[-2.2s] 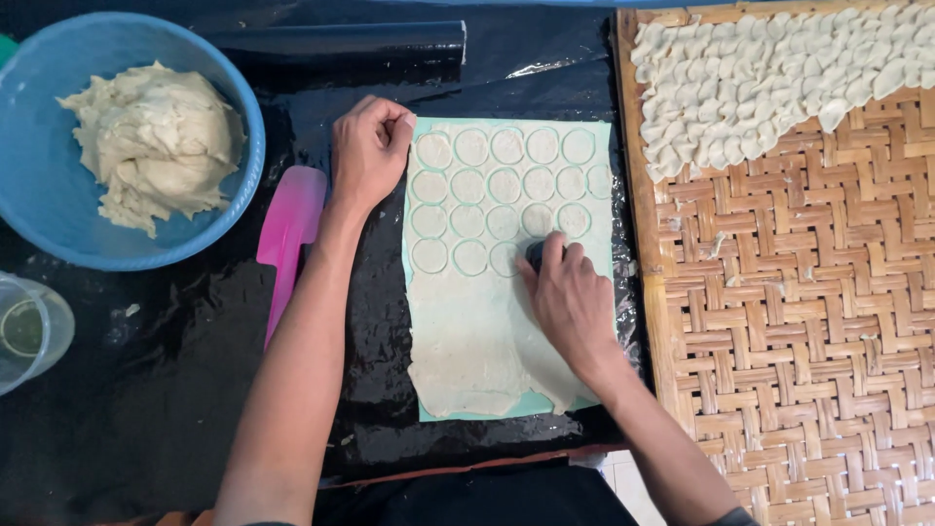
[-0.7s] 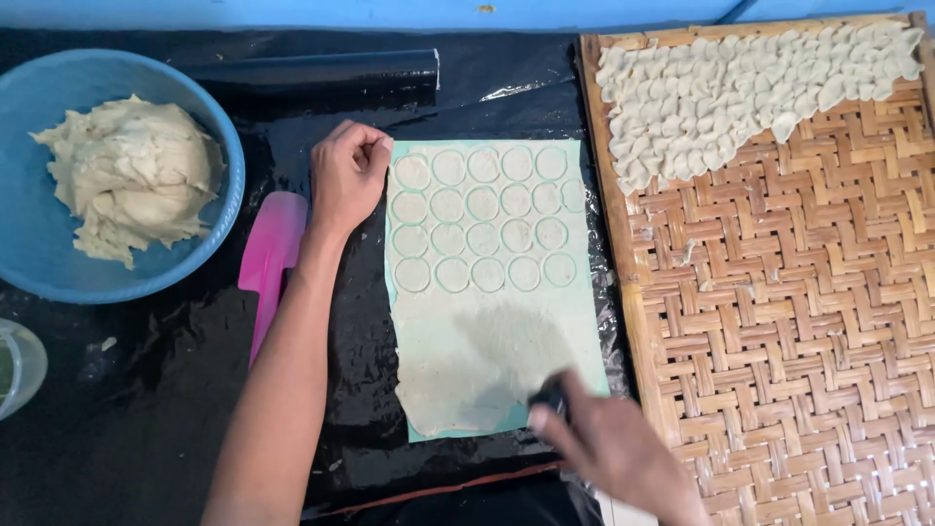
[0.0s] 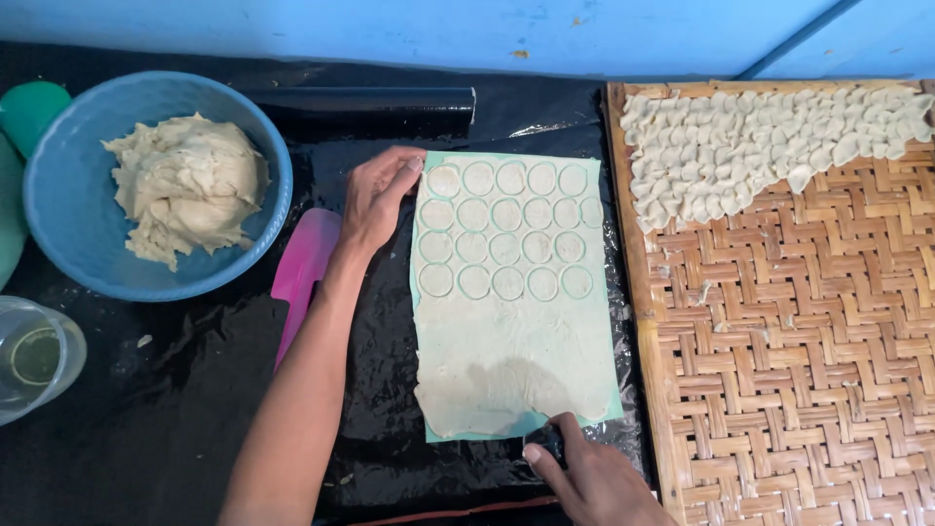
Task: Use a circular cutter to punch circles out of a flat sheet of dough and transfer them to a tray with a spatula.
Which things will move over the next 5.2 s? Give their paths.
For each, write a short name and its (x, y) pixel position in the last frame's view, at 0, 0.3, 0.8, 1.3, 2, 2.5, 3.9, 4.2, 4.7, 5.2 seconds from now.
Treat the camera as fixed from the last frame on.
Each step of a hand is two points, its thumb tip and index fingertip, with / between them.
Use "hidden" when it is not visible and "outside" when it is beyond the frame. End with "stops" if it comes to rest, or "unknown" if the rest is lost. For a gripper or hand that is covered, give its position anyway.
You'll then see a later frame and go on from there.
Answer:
small black round cutter: (545, 441) (549, 411) (460, 303) (433, 291) (451, 323) (436, 328) (478, 324) (469, 326) (513, 306) (503, 290)
green mat with flat dough sheet: (511, 292) (517, 271) (515, 265) (514, 266) stops
left hand: (415, 161)/(427, 158) (413, 154)/(409, 126) (418, 156)/(379, 103) (418, 158)/(382, 103) (410, 160)/(377, 110) stops
right hand: (535, 449)/(552, 413) (535, 418)/(564, 395) (440, 315)/(474, 285) (412, 302)/(451, 277) (434, 339)/(465, 305) (418, 341)/(453, 309) (462, 335)/(494, 314) (452, 338)/(483, 312) (495, 315)/(529, 290) (483, 294)/(522, 288)

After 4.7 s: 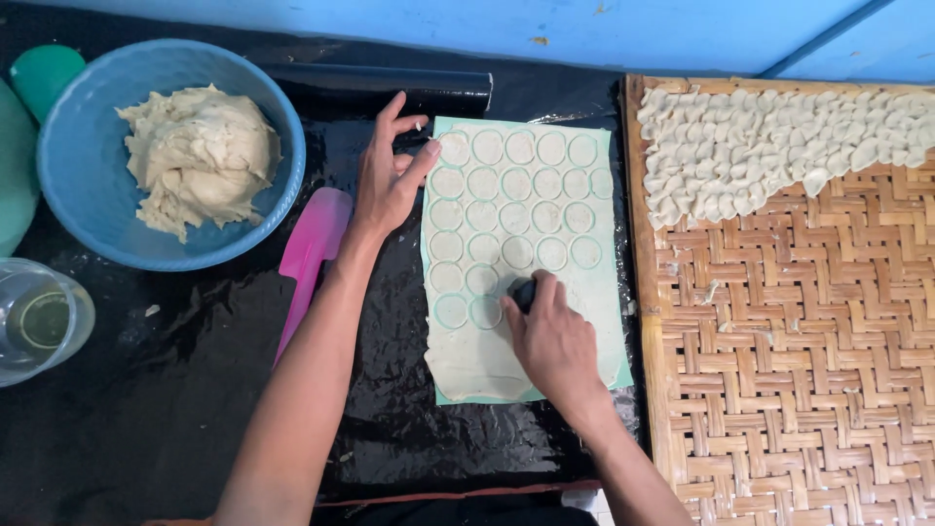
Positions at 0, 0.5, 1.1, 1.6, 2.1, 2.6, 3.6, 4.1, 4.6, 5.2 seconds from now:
small black round cutter: (523, 294) (513, 278) (568, 274) (550, 277) (554, 275) (559, 274) (552, 257) (555, 310) (525, 377) (517, 323)
green mat with flat dough sheet: (523, 259) (521, 259) (520, 254) (521, 255) (520, 253) (524, 255) (488, 228) (491, 230) (498, 225) (500, 224)
left hand: (433, 144)/(398, 91) (433, 146)/(399, 94) (432, 143)/(396, 91) (435, 147)/(399, 94) (422, 157)/(390, 94) (428, 200)/(436, 190) (397, 166)/(400, 158) (398, 164)/(401, 158) (393, 143)/(410, 146) (403, 147)/(412, 150)
right hand: (504, 301)/(540, 279) (493, 281)/(532, 277) (550, 279)/(584, 265) (529, 281)/(568, 279) (536, 278)/(571, 275) (538, 276)/(574, 277) (533, 259)/(572, 262) (536, 319)/(567, 310) (509, 383)/(541, 368) (496, 324)/(537, 309)

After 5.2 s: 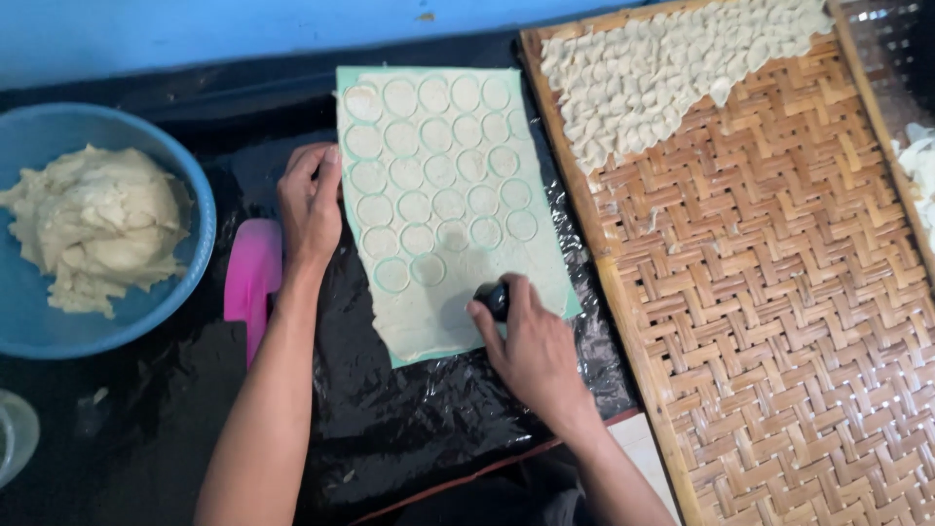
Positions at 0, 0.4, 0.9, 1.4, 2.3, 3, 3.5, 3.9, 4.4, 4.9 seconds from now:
small black round cutter: (492, 300) (457, 279) (448, 270) (507, 253) (500, 261) (528, 258) (548, 330) (540, 318) (417, 293) (403, 288)
green mat with flat dough sheet: (450, 209) (445, 208) (443, 205) (451, 202) (448, 205) (448, 208) (448, 203) (451, 188) stops
left hand: (333, 157)/(342, 158) (329, 154)/(335, 156) (333, 157)/(340, 159) (337, 157)/(342, 157) (336, 159)/(343, 160) (338, 161)/(345, 161) (335, 157)/(342, 159) (337, 158)/(352, 136) (346, 156)/(349, 135) (352, 157)/(351, 134)
right hand: (473, 306)/(507, 281) (441, 294)/(469, 257) (432, 280)/(465, 254) (487, 258)/(522, 238) (484, 267)/(517, 259) (511, 267)/(544, 252) (541, 327)/(563, 314) (527, 322)/(550, 304) (405, 313)/(425, 274) (384, 310)/(414, 273)

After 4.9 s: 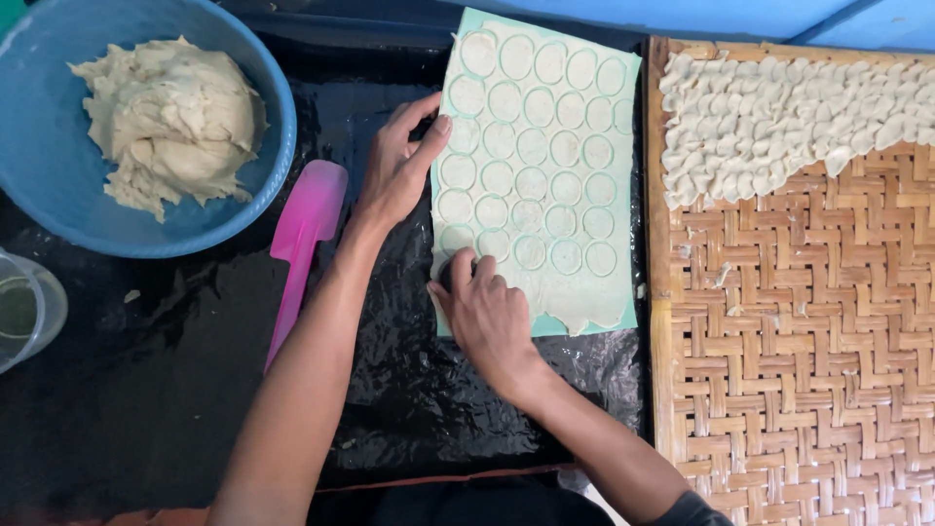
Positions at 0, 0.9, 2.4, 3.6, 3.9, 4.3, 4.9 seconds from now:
small black round cutter: (451, 272) (457, 313) (548, 282) (577, 298) (561, 296) (606, 293) (608, 301)
green mat with flat dough sheet: (536, 178) (534, 185) (537, 191) stops
right hand: (426, 289)/(467, 260) (437, 327)/(482, 307) (521, 289)/(556, 269) (553, 304)/(587, 287) (538, 299)/(579, 293) (577, 295)/(609, 288) (585, 298)/(623, 298)

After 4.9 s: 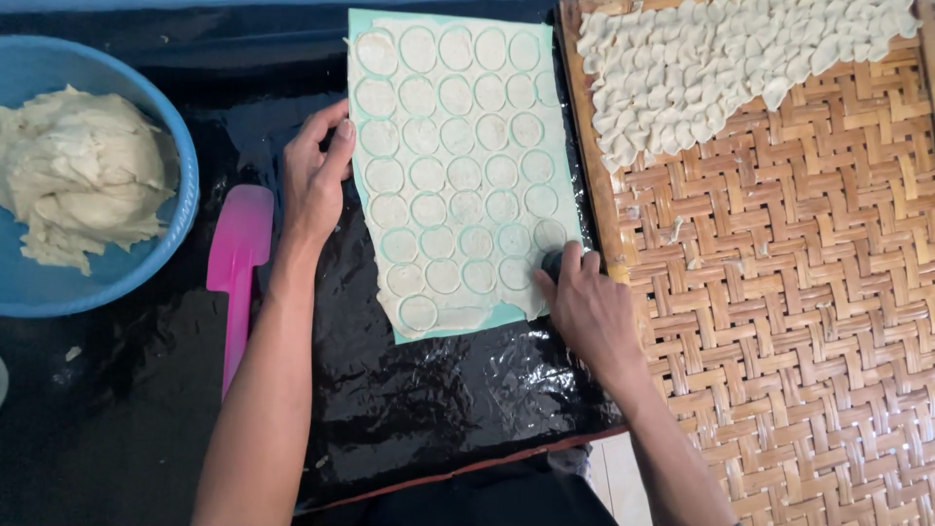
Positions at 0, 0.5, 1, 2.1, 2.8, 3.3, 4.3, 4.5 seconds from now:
small black round cutter: (554, 264) (466, 301) (451, 305) (572, 207) (537, 95) stops
green mat with flat dough sheet: (463, 172) (466, 166) (467, 172) (428, 246) (434, 231) stops
pink spatula: (240, 264) (240, 264) (240, 264) (240, 264) (240, 264) (240, 264) (268, 248) (262, 255)
left hand: (349, 121)/(355, 100) (348, 118)/(356, 96) (350, 123)/(356, 99) (287, 234)/(289, 206) (302, 273)/(282, 212) (209, 302)/(137, 270) (180, 368)/(106, 263) (188, 359)/(102, 266)
right hand: (538, 267)/(576, 260) (451, 316)/(485, 287) (432, 323)/(467, 290) (553, 209)/(584, 194) (370, 257)/(354, 217) (280, 308)/(283, 277) (301, 269)/(295, 253) (298, 272)/(295, 259)

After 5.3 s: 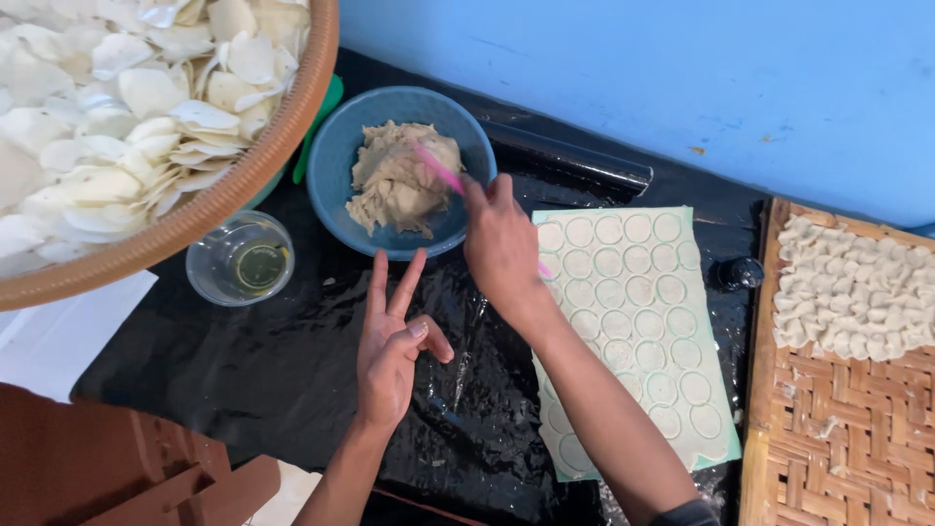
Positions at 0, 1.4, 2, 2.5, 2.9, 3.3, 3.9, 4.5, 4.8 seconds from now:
pink spatula: (456, 184) (785, 440) (583, 348) (574, 341) (568, 340) (579, 330) (573, 344) (579, 311) (573, 312)
left hand: (415, 326)/(379, 249) (519, 274)/(522, 278) (504, 257)/(536, 265) (499, 254)/(538, 270) (484, 247)/(538, 269) stops
right hand: (473, 203)/(470, 180) (741, 456)/(764, 474) (592, 385)/(596, 360) (584, 370)/(588, 348) (583, 365)/(583, 356) (592, 357)/(590, 345) (588, 371)/(591, 356) (592, 336)/(596, 324) (587, 335)/(589, 325)

